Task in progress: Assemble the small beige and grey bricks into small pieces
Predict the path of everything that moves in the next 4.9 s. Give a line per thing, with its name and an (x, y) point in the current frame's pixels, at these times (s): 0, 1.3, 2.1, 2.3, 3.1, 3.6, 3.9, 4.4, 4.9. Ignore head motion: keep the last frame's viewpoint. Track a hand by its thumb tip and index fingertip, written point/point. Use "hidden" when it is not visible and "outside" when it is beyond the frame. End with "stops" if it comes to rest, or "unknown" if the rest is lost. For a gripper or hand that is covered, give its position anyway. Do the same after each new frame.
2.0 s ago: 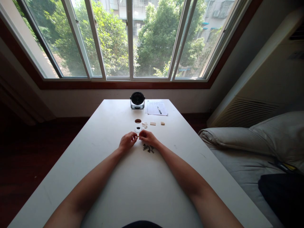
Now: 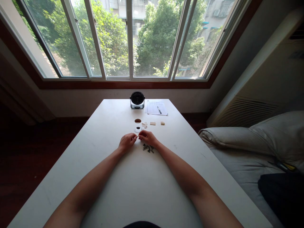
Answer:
thin beige brick piece: (138, 136) (163, 128) (162, 126) (162, 126) (164, 127) (162, 127) stops
right hand: (139, 136)/(139, 136) (165, 128)/(165, 129) (163, 128)/(162, 127) (163, 128)/(162, 126) (165, 129)/(165, 128) (163, 128)/(163, 128) (163, 128)/(162, 128) (161, 129)/(161, 129) (160, 128)/(159, 127)

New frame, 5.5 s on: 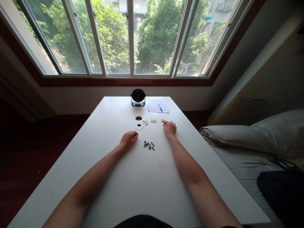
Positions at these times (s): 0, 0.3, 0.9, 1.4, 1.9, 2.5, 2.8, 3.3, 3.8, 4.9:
right hand: (165, 125)/(165, 125) (164, 124)/(163, 125) (163, 125)/(163, 126) (164, 126)/(162, 127) (167, 125)/(165, 124) (165, 125)/(164, 124) (163, 125)/(163, 124) (163, 126)/(164, 123) (164, 125)/(163, 124) (165, 122)/(163, 118)

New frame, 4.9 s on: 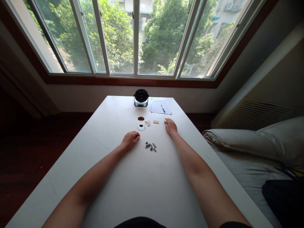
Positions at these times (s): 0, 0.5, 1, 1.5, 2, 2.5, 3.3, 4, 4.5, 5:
bunch of small grey bricks: (151, 146) (151, 146) (151, 146) (151, 146) (151, 146) (150, 147) (146, 142) (143, 138) stops
left hand: (139, 137)/(140, 138) (139, 137)/(140, 138) (139, 137)/(140, 138) (139, 137)/(140, 138) (144, 141)/(147, 139) (150, 153)/(155, 144) (150, 152)/(154, 142) (140, 137)/(141, 135) (138, 134)/(139, 135) (140, 134)/(140, 133)
right hand: (167, 123)/(165, 119) (165, 124)/(162, 120) (166, 124)/(164, 122) (165, 124)/(164, 122) (164, 124)/(162, 123) (160, 126)/(158, 125) (152, 129)/(151, 129) (148, 134)/(143, 132) (146, 135)/(146, 135) (144, 134)/(142, 133)

